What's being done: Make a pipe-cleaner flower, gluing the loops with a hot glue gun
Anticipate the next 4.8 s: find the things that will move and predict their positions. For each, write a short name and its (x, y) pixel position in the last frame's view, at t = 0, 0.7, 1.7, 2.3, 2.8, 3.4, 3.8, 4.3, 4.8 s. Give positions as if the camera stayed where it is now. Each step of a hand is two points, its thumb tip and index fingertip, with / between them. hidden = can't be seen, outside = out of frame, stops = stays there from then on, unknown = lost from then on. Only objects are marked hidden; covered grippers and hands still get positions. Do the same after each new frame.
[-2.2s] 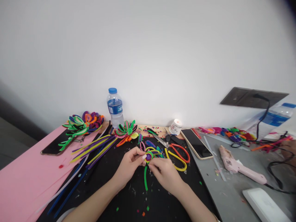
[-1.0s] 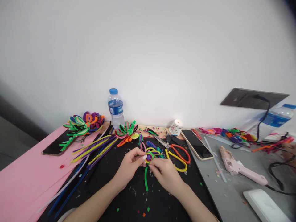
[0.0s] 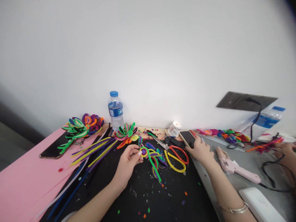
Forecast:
right hand: (188, 145)/(196, 137) (197, 150)/(201, 138) (194, 155)/(195, 140) (201, 155)/(204, 141) (199, 153)/(202, 138) (201, 157)/(203, 142) (197, 158)/(197, 143) (169, 158)/(162, 152) (157, 160)/(152, 159)

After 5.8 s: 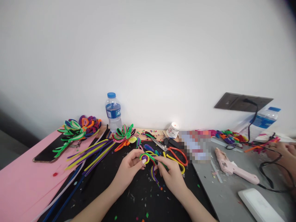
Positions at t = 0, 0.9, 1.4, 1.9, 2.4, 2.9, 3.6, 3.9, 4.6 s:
pink hot glue gun: (228, 165) (227, 165) (227, 162) (226, 155) (170, 158) (170, 160) stops
left hand: (146, 160)/(145, 155) (142, 155)/(140, 151) (141, 154)/(139, 150) (141, 155)/(139, 150) (141, 155)/(140, 150) (144, 158)/(143, 153) (144, 159)/(144, 156) (144, 158)/(143, 154) (143, 157)/(141, 152)
right hand: (159, 163)/(152, 160) (238, 166)/(232, 159) (231, 165)/(230, 163) (213, 159)/(213, 155) (164, 164)/(163, 159) (164, 163)/(165, 166) (163, 163)/(163, 161) (164, 164)/(164, 163) (165, 167)/(164, 168)

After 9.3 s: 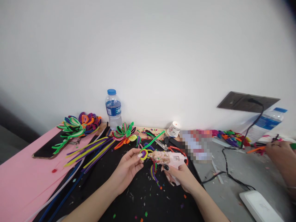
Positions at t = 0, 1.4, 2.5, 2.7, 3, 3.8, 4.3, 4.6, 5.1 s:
left hand: (141, 155)/(140, 151) (142, 155)/(141, 151) (144, 157)/(142, 155) stops
right hand: (164, 166)/(164, 166) (165, 165)/(163, 165) (165, 164)/(164, 165) (164, 164)/(164, 164) (165, 164)/(164, 164) (165, 163)/(165, 166) (164, 166)/(161, 160) (164, 166)/(159, 157) (163, 167)/(161, 155)

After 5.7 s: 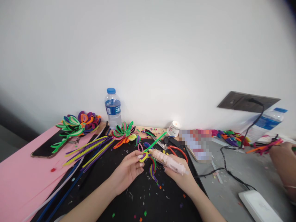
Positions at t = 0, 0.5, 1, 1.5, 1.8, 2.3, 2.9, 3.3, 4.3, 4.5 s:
purple and yellow pipe-cleaner coil with green stem: (144, 156) (144, 156) (144, 156) (143, 155) (143, 155) (143, 155) (145, 156) (150, 164) (155, 174) (155, 174)
pink hot glue gun: (169, 162) (168, 165) (167, 167) (166, 164) (177, 158) (222, 152) (224, 157) (231, 163) stops
left hand: (143, 156)/(142, 154) (142, 157)/(141, 154) (141, 156)/(141, 154) (141, 156)/(140, 154) (141, 156)/(140, 154) (140, 156)/(141, 153) (143, 158)/(142, 154) (148, 163)/(148, 162) (155, 172)/(151, 168) (155, 172)/(151, 167)
right hand: (164, 167)/(165, 167) (164, 167)/(163, 164) (169, 164)/(164, 159) (172, 160)/(167, 154) (182, 157)/(178, 150) (220, 156)/(222, 154) (227, 163)/(226, 162) (198, 153)/(192, 146) (170, 152)/(170, 155) (171, 153)/(171, 155)

